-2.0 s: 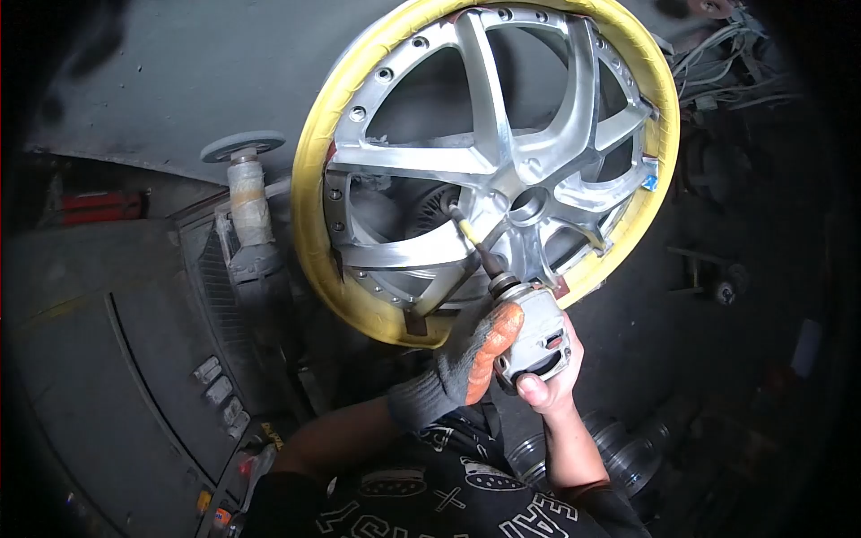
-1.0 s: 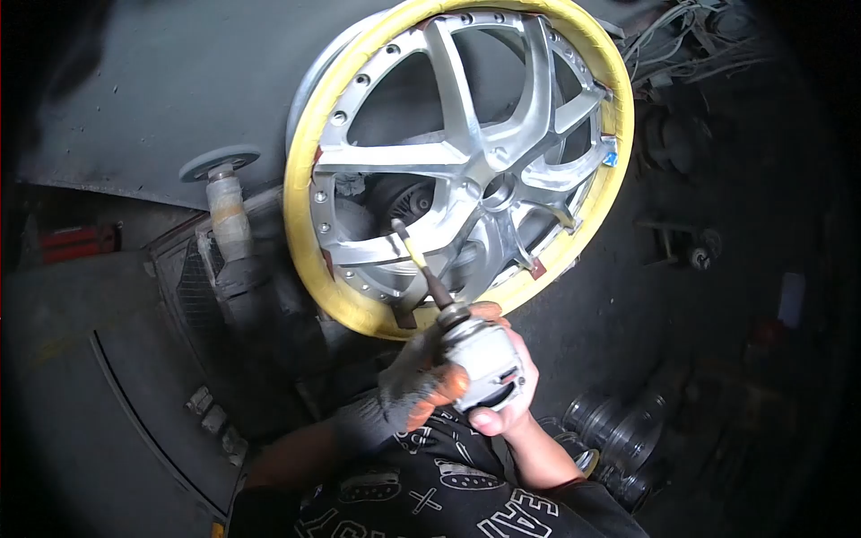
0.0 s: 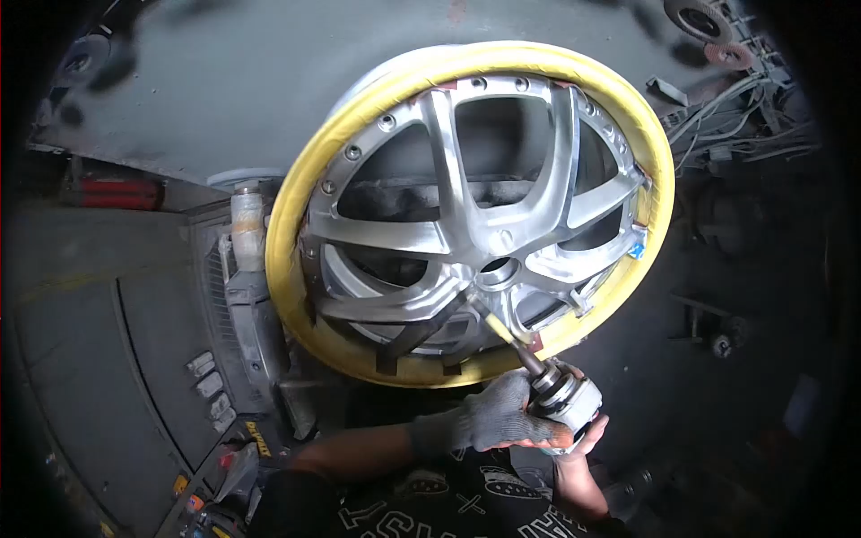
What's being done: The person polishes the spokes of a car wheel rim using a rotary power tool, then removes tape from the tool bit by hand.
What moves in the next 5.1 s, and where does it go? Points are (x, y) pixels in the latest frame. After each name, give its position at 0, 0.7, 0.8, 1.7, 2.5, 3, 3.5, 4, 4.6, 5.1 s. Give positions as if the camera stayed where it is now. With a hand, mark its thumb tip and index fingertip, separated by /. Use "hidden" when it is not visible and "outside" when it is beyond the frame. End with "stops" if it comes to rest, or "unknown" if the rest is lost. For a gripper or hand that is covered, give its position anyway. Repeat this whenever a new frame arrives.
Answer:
left hand: (567, 442)/(581, 379) (562, 434)/(543, 419) (554, 455)/(550, 420) (583, 429)/(569, 366) (511, 416)/(508, 382) (493, 403)/(490, 371) (494, 402)/(500, 370) (486, 402)/(487, 377) (475, 394)/(476, 373) (472, 408)/(481, 377)
right hand: (609, 420)/(557, 365) (617, 444)/(583, 389) (615, 447)/(572, 387) (570, 425)/(533, 373) (518, 436)/(539, 359) (508, 449)/(532, 361) (498, 457)/(514, 373) (501, 449)/(520, 374) (507, 445)/(534, 365) (477, 459)/(504, 385)

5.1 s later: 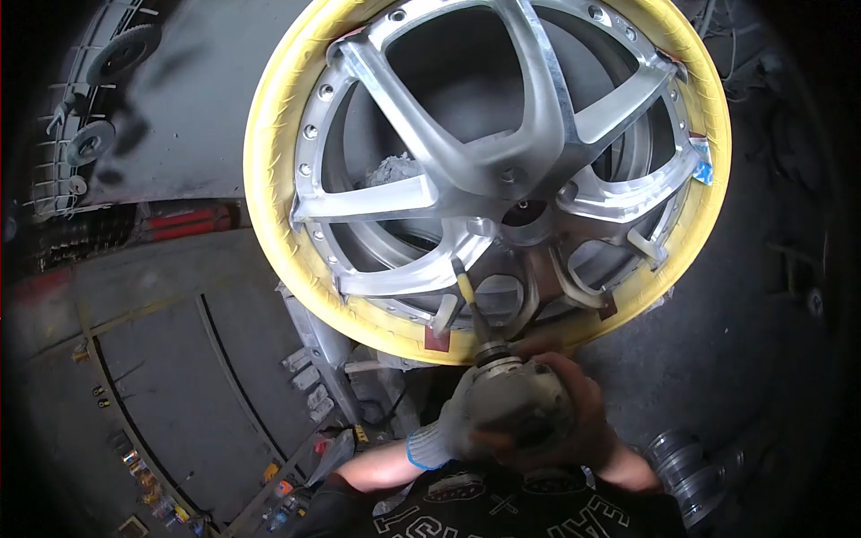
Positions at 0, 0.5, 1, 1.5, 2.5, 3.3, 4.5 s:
left hand: (510, 390)/(532, 352) (379, 443)/(451, 390) (307, 450)/(392, 389) (523, 459)/(548, 361) (386, 466)/(457, 391) (427, 493)/(476, 385) (490, 456)/(493, 375)
right hand: (500, 454)/(535, 362) (378, 459)/(407, 393) (337, 456)/(375, 394) (525, 478)/(551, 357) (440, 465)/(461, 393) (507, 467)/(487, 386) (544, 420)/(521, 375)

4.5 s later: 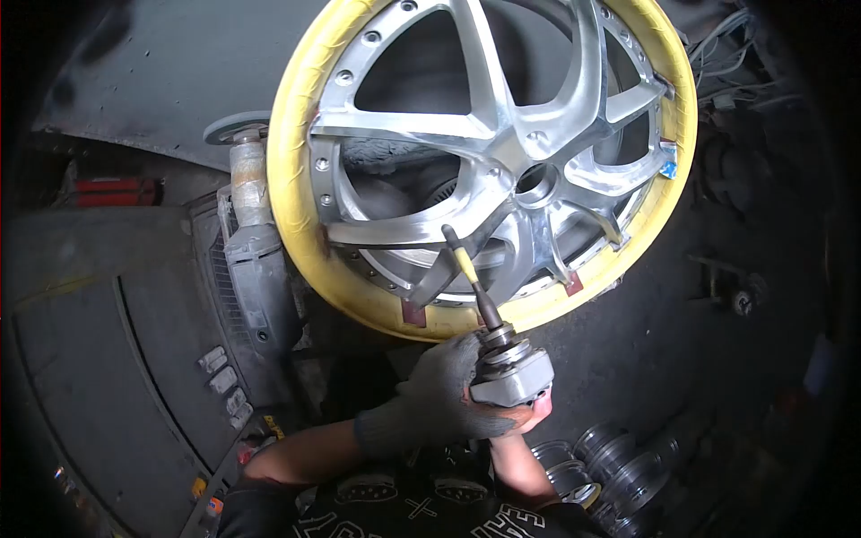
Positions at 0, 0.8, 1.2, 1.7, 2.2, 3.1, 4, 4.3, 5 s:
left hand: (518, 421)/(505, 335) (401, 442)/(421, 342) (587, 399)/(582, 358) (601, 365)/(592, 334) (512, 423)/(513, 384) (460, 441)/(472, 395) (547, 394)/(542, 367) (499, 417)/(502, 376) (377, 416)/(385, 390)
right hand: (540, 388)/(507, 346) (455, 420)/(419, 346) (622, 373)/(571, 310) (629, 331)/(581, 284) (546, 411)/(523, 339) (494, 426)/(483, 346) (584, 368)/(550, 313) (539, 400)/(514, 337) (396, 400)/(399, 335)

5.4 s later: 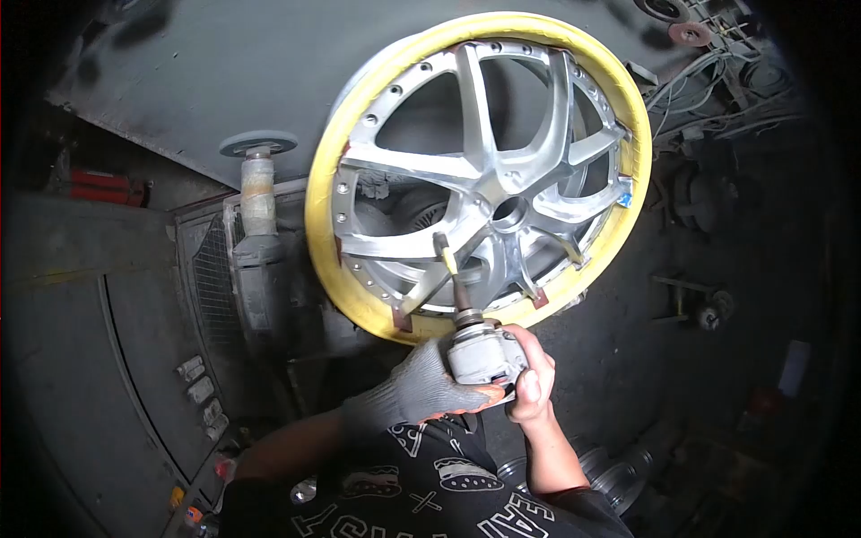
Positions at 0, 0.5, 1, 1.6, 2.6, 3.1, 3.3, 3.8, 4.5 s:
left hand: (497, 393)/(494, 369) (519, 373)/(513, 348) (480, 397)/(478, 368) (401, 391)/(399, 366) (558, 349)/(537, 314) (589, 331)/(564, 293) (587, 322)/(561, 294) (550, 366)/(536, 321) (547, 368)/(533, 309)
right hand: (523, 371)/(503, 327) (548, 346)/(519, 311) (502, 375)/(485, 332) (410, 372)/(409, 326) (579, 316)/(536, 293) (597, 294)/(556, 280) (575, 298)/(549, 281) (552, 338)/(537, 294) (551, 345)/(538, 303)

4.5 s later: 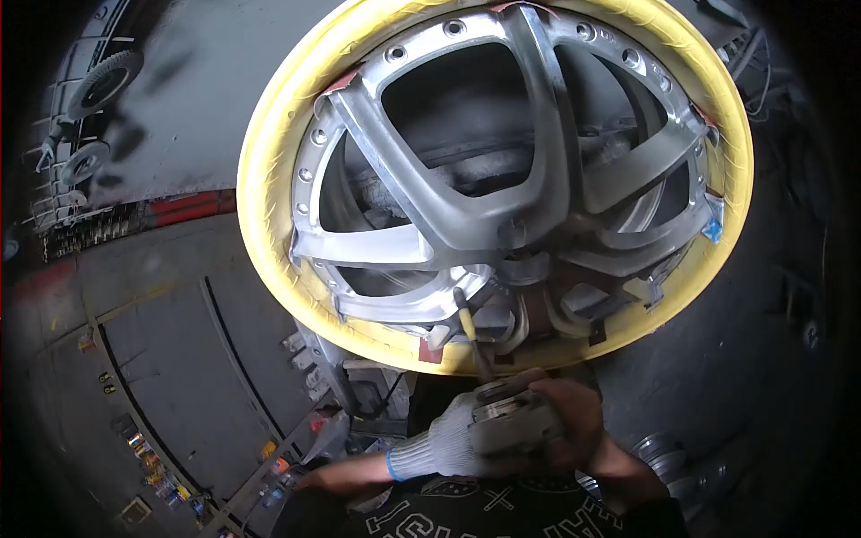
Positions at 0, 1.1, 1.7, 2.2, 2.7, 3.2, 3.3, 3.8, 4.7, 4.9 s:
left hand: (526, 457)/(536, 388) (335, 457)/(351, 437) (459, 507)/(495, 427) (543, 455)/(545, 407) (510, 466)/(525, 394) (389, 479)/(418, 444) (377, 471)/(391, 450) (321, 451)/(339, 428) (528, 475)/(544, 416) (556, 459)/(558, 402)
right hand: (530, 442)/(539, 385) (337, 448)/(362, 412) (483, 505)/(505, 423) (550, 438)/(560, 374) (515, 452)/(527, 395) (400, 470)/(435, 423) (383, 463)/(418, 420) (332, 441)/(358, 402) (546, 453)/(557, 383) (571, 432)/(563, 371)

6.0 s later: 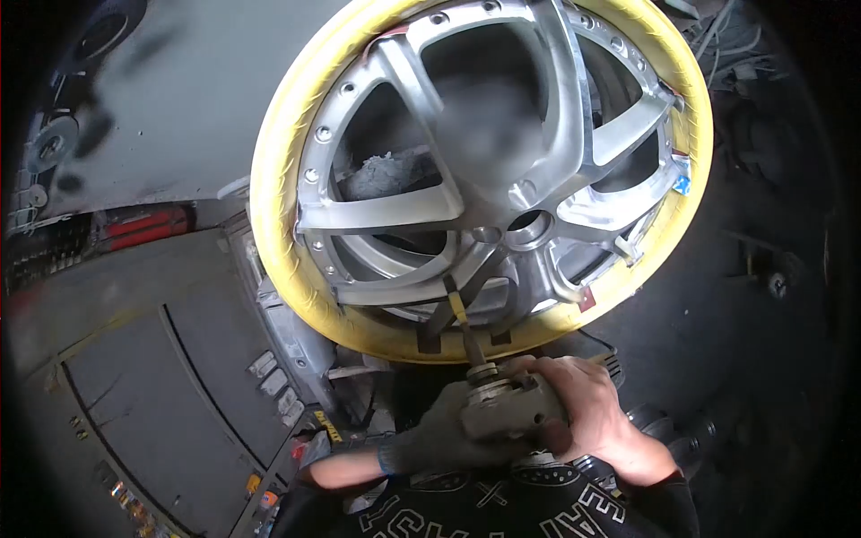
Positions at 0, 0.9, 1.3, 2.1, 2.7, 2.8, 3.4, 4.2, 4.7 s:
left hand: (525, 449)/(526, 407) (354, 464)/(363, 438) (438, 485)/(455, 426) (607, 389)/(582, 320) (567, 416)/(554, 331) (556, 421)/(548, 339) (500, 443)/(507, 376) (367, 468)/(389, 402) (445, 488)/(490, 407)
right hand: (537, 426)/(526, 368) (361, 445)/(379, 394) (453, 462)/(472, 398) (613, 360)/(599, 302) (574, 391)/(577, 332) (566, 402)/(567, 342) (502, 440)/(514, 383) (370, 454)/(389, 406) (494, 475)/(515, 406)

